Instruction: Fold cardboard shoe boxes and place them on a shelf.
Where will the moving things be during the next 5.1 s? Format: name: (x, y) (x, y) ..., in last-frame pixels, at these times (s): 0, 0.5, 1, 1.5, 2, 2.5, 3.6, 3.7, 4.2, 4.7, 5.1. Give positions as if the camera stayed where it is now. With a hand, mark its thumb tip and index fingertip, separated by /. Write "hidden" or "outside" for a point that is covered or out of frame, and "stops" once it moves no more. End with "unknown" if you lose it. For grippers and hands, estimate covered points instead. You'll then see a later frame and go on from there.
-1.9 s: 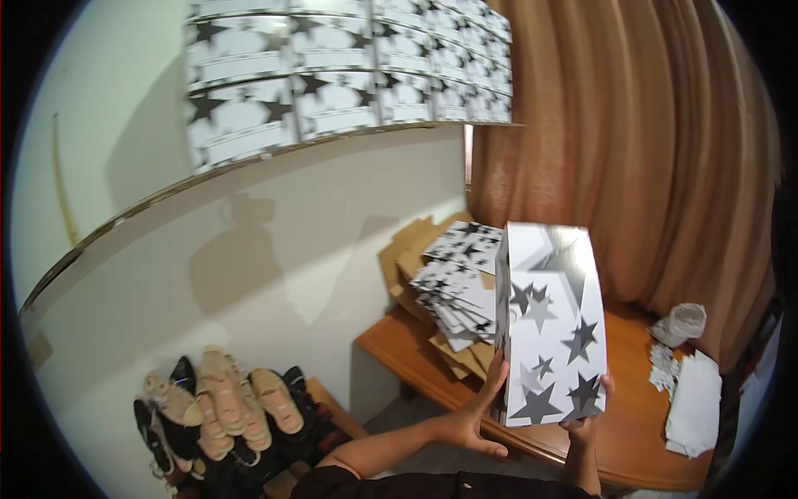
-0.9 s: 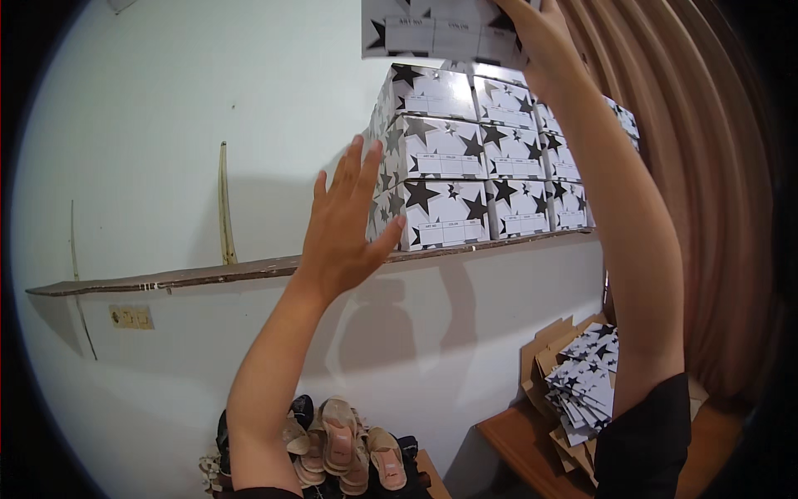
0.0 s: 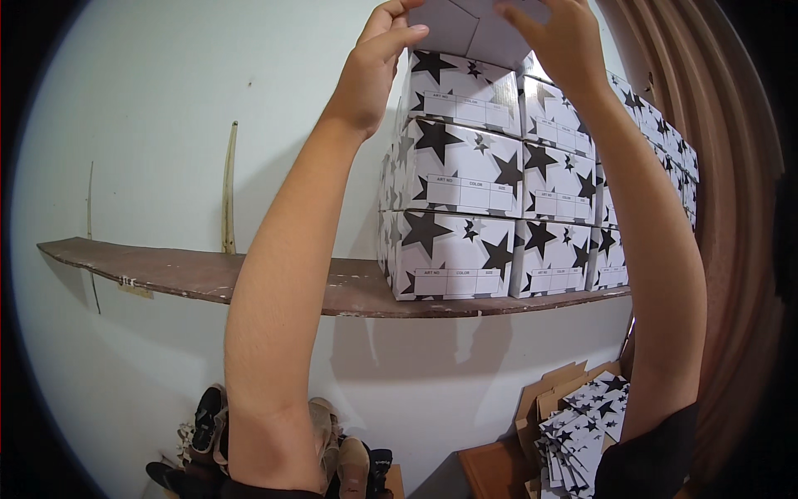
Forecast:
white shoe box with black stars: (474, 25) (461, 49) (462, 48) (462, 48) hidden hidden hidden hidden hidden hidden hidden
white shoe box with black stars: (598, 405) (598, 405) (598, 405) (598, 405) (598, 405) (598, 405) (622, 407) (626, 413) (695, 475) hidden hidden
left hand: (420, 28)/outside (435, 126)/(409, 80) (440, 123)/(410, 85) (455, 74)/(441, 42) (623, 433)/(639, 423) (582, 493)/(587, 479) (583, 408)/(584, 406) (586, 399)/(585, 396) (703, 425)/(704, 420) unknown
right hand: (511, 10)/outside (483, 76)/(504, 54) (499, 125)/(511, 93) (561, 424)/(581, 358) (625, 481)/(637, 465) outside (600, 495)/(614, 486) outside/(624, 494) unknown

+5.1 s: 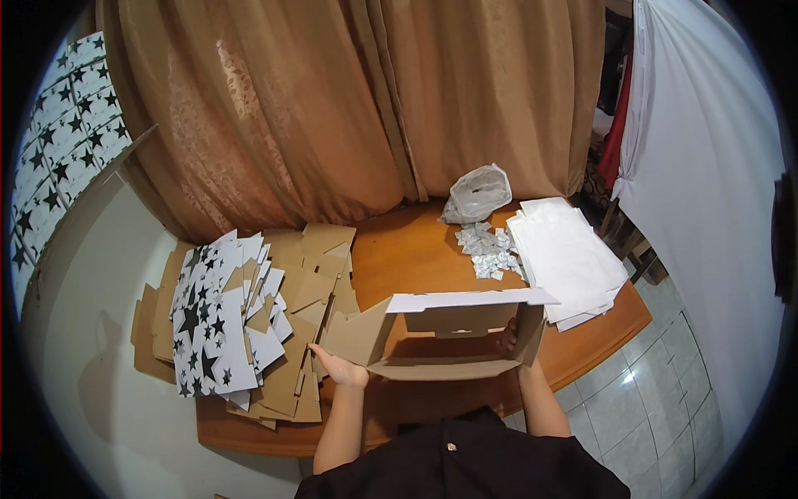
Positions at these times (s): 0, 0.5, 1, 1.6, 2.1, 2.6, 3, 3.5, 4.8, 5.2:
white shoe box with black stars: (449, 334) (456, 351) (432, 346) (424, 366) (434, 362) (432, 363) (444, 361) stops
left hand: (312, 340)/(336, 318) (376, 344)/(405, 366) (361, 351)/(382, 354) (340, 370)/(355, 368) (366, 352)/(373, 355) (340, 344)/(351, 342) (383, 336)/(374, 325) (414, 351)/(413, 322) (407, 377)/(378, 345) (377, 368)/(368, 352)
right hand: (533, 318)/(514, 326) (520, 309)/(501, 305) (508, 298)/(500, 312) (497, 339)/(494, 342) (499, 344)/(499, 351) (519, 321)/(519, 315) (497, 357)/(499, 319) (526, 342)/(530, 314) (509, 348)/(507, 337) (498, 360)/(499, 349)

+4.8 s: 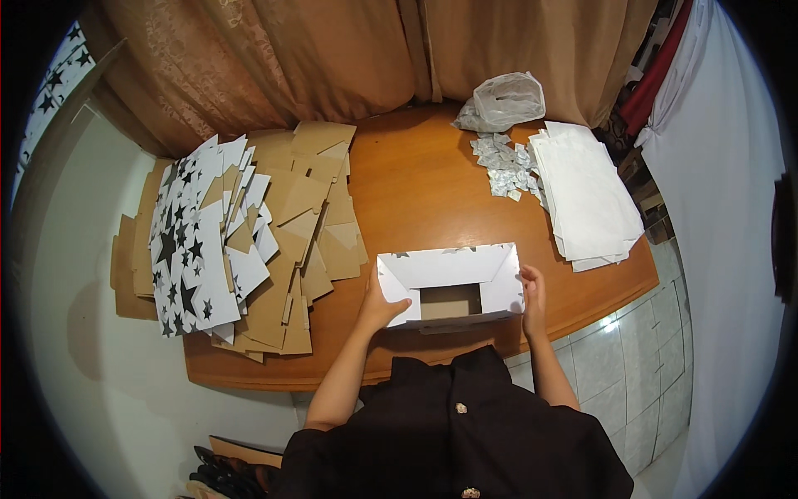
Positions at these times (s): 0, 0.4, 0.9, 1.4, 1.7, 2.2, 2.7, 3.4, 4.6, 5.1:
white shoe box with black stars: (449, 287) (450, 288) (448, 285) (445, 272) (434, 242) (470, 244) (455, 271) (438, 268) (435, 257) (436, 253)
left hand: (409, 301)/(378, 261) (377, 292)/(367, 271) (420, 329)/(422, 304) (367, 293)/(371, 291) (421, 292)/(391, 260) (448, 281)/(466, 255) (452, 195)/(450, 170) (399, 329)/(395, 312) (446, 287)/(448, 271) (470, 281)/(473, 267)
right hand: (526, 283)/(523, 268) (512, 294)/(515, 282) (496, 303)/(491, 293) (504, 286)/(510, 267) (467, 287)/(455, 274) (571, 281)/(539, 267) (510, 290)/(521, 267) (500, 310)/(497, 291) (563, 247)/(565, 241) (581, 239)/(582, 236)

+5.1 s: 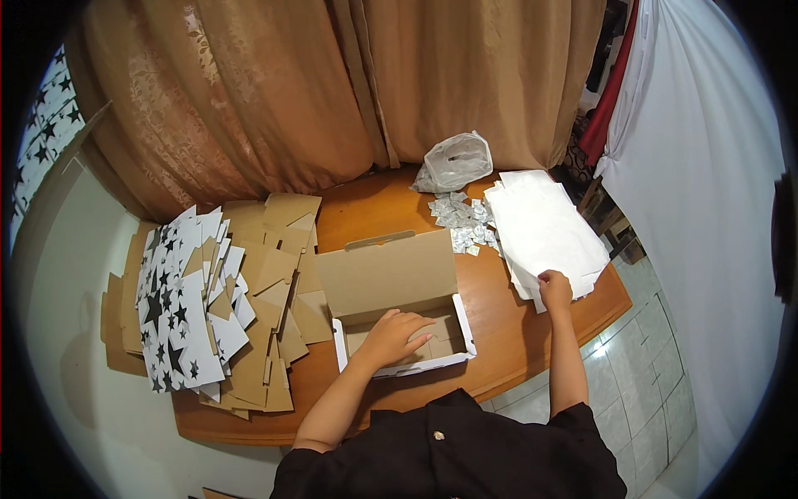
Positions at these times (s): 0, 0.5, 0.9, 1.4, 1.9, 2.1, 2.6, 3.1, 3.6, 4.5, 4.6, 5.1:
white tissue paper sheet: (549, 235) (509, 301) (430, 288) (391, 316) (401, 331) (406, 335) (417, 345) (414, 331) (408, 327) (403, 330) stops
left hand: (429, 337)/(432, 324) (457, 336)/(472, 313) (349, 267)/(363, 270) (338, 269)/(332, 269) (419, 358)/(429, 337) (417, 361)/(430, 347) (415, 358)/(427, 342) (437, 373)/(424, 374) (424, 336)/(415, 330) (391, 311)/(390, 296) (393, 318)/(390, 305) (391, 309)/(387, 305)
right hand: (541, 281)/(542, 278) (475, 356)/(455, 351) (525, 322)/(545, 259) (447, 344)/(457, 311) (468, 321)/(475, 305) (477, 285)/(481, 274) (462, 269)/(462, 262) (492, 263)/(488, 258) (456, 313)/(455, 311) (433, 335)/(428, 332) (433, 338)/(429, 334) (445, 328)/(443, 326)

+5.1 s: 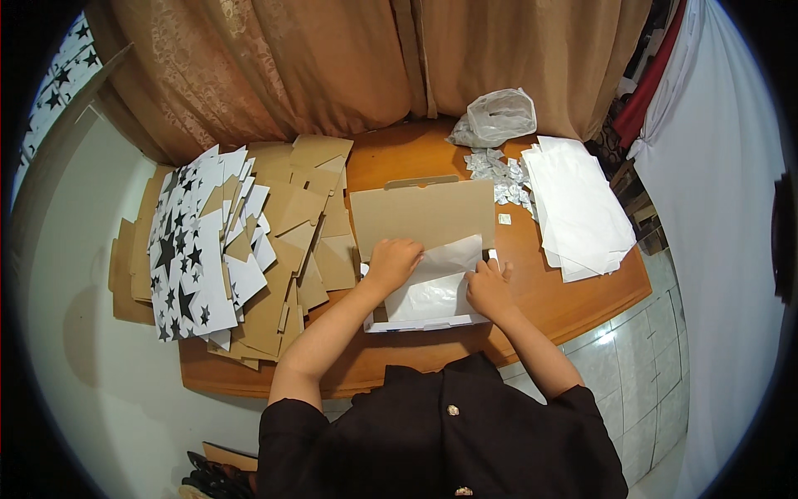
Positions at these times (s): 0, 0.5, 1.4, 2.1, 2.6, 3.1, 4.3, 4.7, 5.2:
white shoe box with black stars: (428, 264) (428, 264) (428, 264) (428, 267) (434, 296) (441, 275) (429, 258) stops
left hand: (423, 258)/(419, 255) (423, 267)/(423, 262) (434, 307)/(436, 305) (358, 224)/(343, 214) (352, 292)/(361, 271) (379, 287)/(370, 272) (421, 310)/(421, 305) (421, 302)/(418, 298) (415, 290)/(417, 276)
right hand: (474, 285)/(472, 283) (467, 288)/(465, 283) (458, 283)/(449, 274) (483, 235)/(497, 208) (536, 254)/(495, 256) (518, 256)/(500, 250) (462, 293)/(471, 274) (464, 293)/(468, 281) (462, 289)/(458, 277)

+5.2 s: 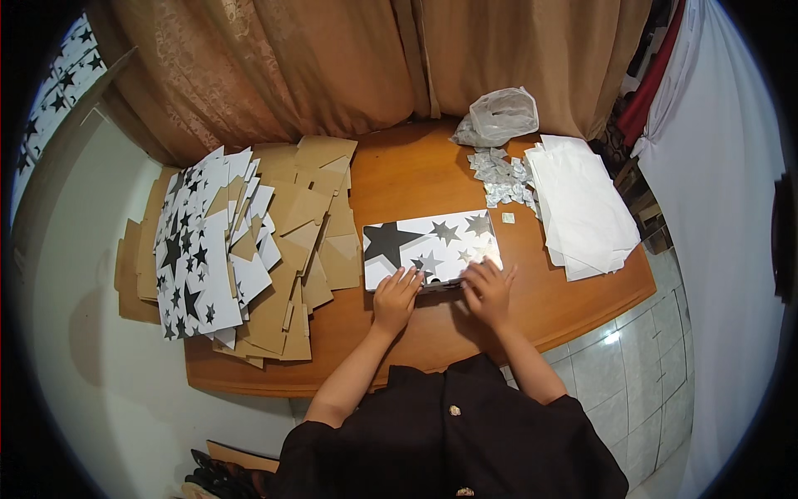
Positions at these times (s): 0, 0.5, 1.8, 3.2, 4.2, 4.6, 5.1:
white shoe box with black stars: (431, 252) (431, 252) (427, 249) (87, 317) hidden hidden hidden
left hand: (418, 289)/(420, 275) (425, 288)/(420, 276) (423, 290)/(422, 282) (161, 481)/(105, 443) unknown
right hand: (465, 288)/(461, 276) (444, 297)/(439, 289) (470, 229)/(478, 198) (246, 410)/(210, 317) unknown

